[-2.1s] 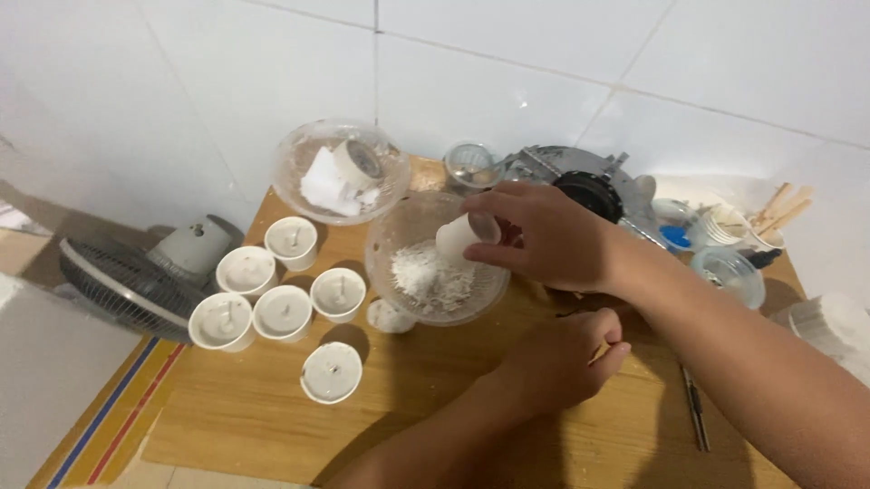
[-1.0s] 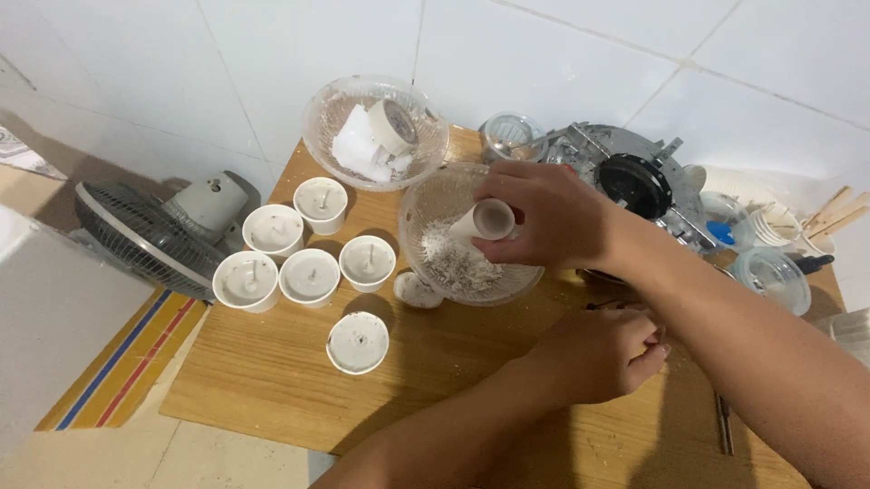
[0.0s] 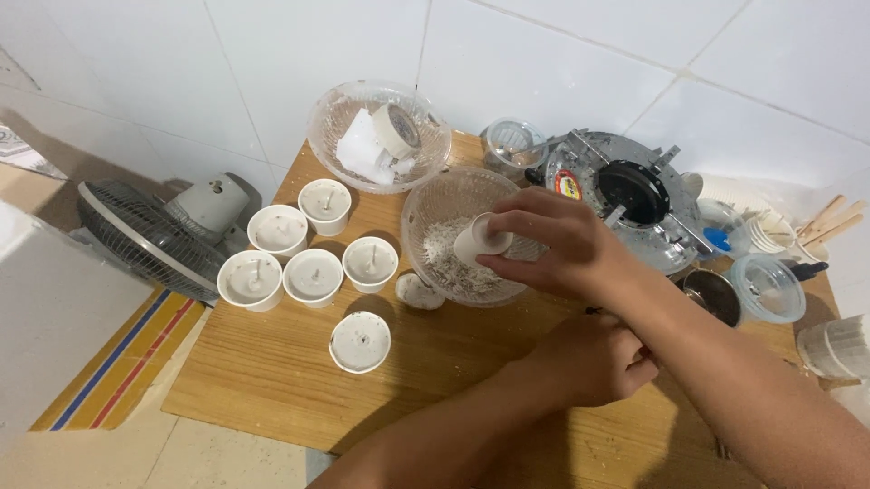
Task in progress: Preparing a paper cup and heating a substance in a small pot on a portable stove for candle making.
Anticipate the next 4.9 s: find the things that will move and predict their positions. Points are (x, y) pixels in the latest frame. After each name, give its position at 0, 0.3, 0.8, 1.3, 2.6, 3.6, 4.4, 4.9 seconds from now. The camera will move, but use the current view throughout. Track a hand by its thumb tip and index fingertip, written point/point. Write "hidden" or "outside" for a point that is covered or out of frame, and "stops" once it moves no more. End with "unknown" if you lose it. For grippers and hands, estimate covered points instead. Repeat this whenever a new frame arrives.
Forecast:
white paper cup: (483, 239) (481, 240) (480, 236) (479, 238) (534, 195) (522, 198) (514, 194) (514, 194)
left hand: (650, 359)/(624, 364) (645, 360)/(617, 365) (646, 359)/(621, 361) (646, 361)/(622, 364) (551, 219)/(522, 172) (559, 207)/(517, 192) (556, 200)/(527, 160) (518, 178)/(504, 177)
right hand: (480, 260)/(490, 231) (478, 258)/(489, 232) (478, 254)/(493, 236) (479, 251)/(493, 240) (525, 194)/(532, 163) (521, 192)/(516, 181) (530, 173)/(519, 183) (584, 168)/(554, 166)

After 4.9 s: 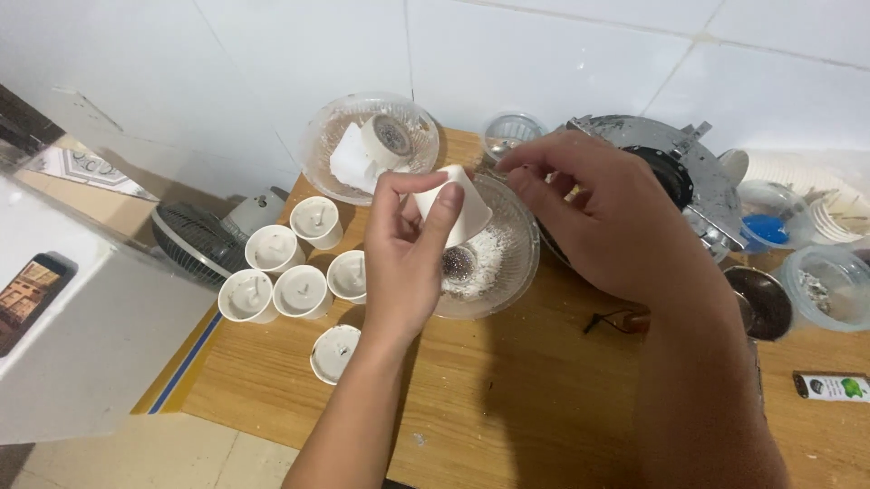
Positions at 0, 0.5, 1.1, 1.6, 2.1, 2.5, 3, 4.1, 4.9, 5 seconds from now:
white paper cup: (453, 206) (436, 210) (455, 223) (457, 232) (469, 229) (514, 228) (578, 282) (557, 265) (542, 270) (542, 270)
slim metal utility knife: (760, 387) (760, 387) (760, 387) (760, 387) (760, 387) (760, 387) (757, 413) (685, 279) (644, 275) (645, 273)
left hand: (451, 190)/(444, 189) (403, 171)/(464, 178) (422, 184)/(473, 195) (449, 201)/(491, 230) (445, 189)/(498, 194) (470, 208)/(496, 195) (542, 280)/(578, 238) (518, 215)/(561, 238) (505, 230)/(535, 254) (505, 230)/(535, 252)
right hand: (518, 175)/(496, 173) (494, 236)/(458, 176) (469, 262)/(441, 187) (476, 268)/(444, 200) (521, 257)/(511, 166) (817, 426)/(808, 433) (767, 462)/(796, 477) (820, 341)/(758, 279) (736, 333)/(704, 275) (740, 333)/(709, 274)

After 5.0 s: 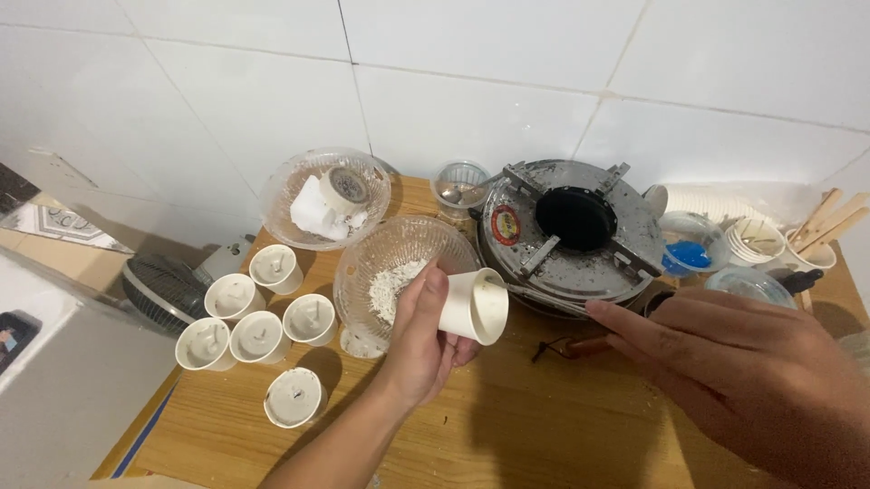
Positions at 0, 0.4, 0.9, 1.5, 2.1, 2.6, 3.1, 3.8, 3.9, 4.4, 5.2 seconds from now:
white paper cup: (473, 306) (471, 305) (471, 308) (471, 307) (472, 307) (472, 309) (473, 315) (463, 302) (459, 301) (455, 295) (442, 287)
slim metal utility knife: (557, 304) (548, 305) (552, 304) (542, 310) (553, 306) (544, 305) (536, 315) (519, 310) (521, 304) (508, 308) (508, 310)
left hand: (435, 271)/(469, 290) (433, 271)/(471, 295) (435, 271)/(476, 286) (433, 272)/(468, 296) (433, 272)/(480, 287) (431, 274)/(474, 297) (431, 273)/(464, 287) (420, 261)/(464, 271) (416, 260)/(459, 268) (412, 254)/(453, 264) (400, 248)/(438, 253)
right hand: (631, 354)/(596, 303) (626, 354)/(589, 308) (629, 353)/(590, 309) (630, 355)/(586, 317) (633, 356)/(593, 311) (626, 354)/(589, 309) (626, 356)/(581, 320) (588, 352)/(547, 315) (579, 346)/(545, 307) (570, 356)/(536, 315) (574, 358)/(539, 315)

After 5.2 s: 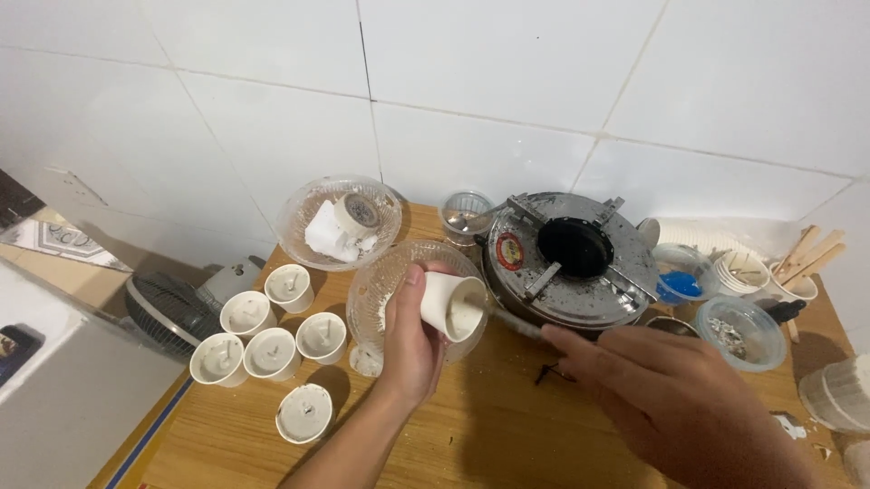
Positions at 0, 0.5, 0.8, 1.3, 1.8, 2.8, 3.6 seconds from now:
slim metal utility knife: (519, 325) (504, 332) (505, 325) (498, 326) (494, 328) (481, 340) (480, 336)
right hand: (580, 371)/(548, 331) (560, 378)/(536, 335) (563, 369)/(532, 331) (556, 366)/(524, 330) (556, 380)/(521, 332) (529, 406)/(501, 345) (543, 413)/(508, 344)

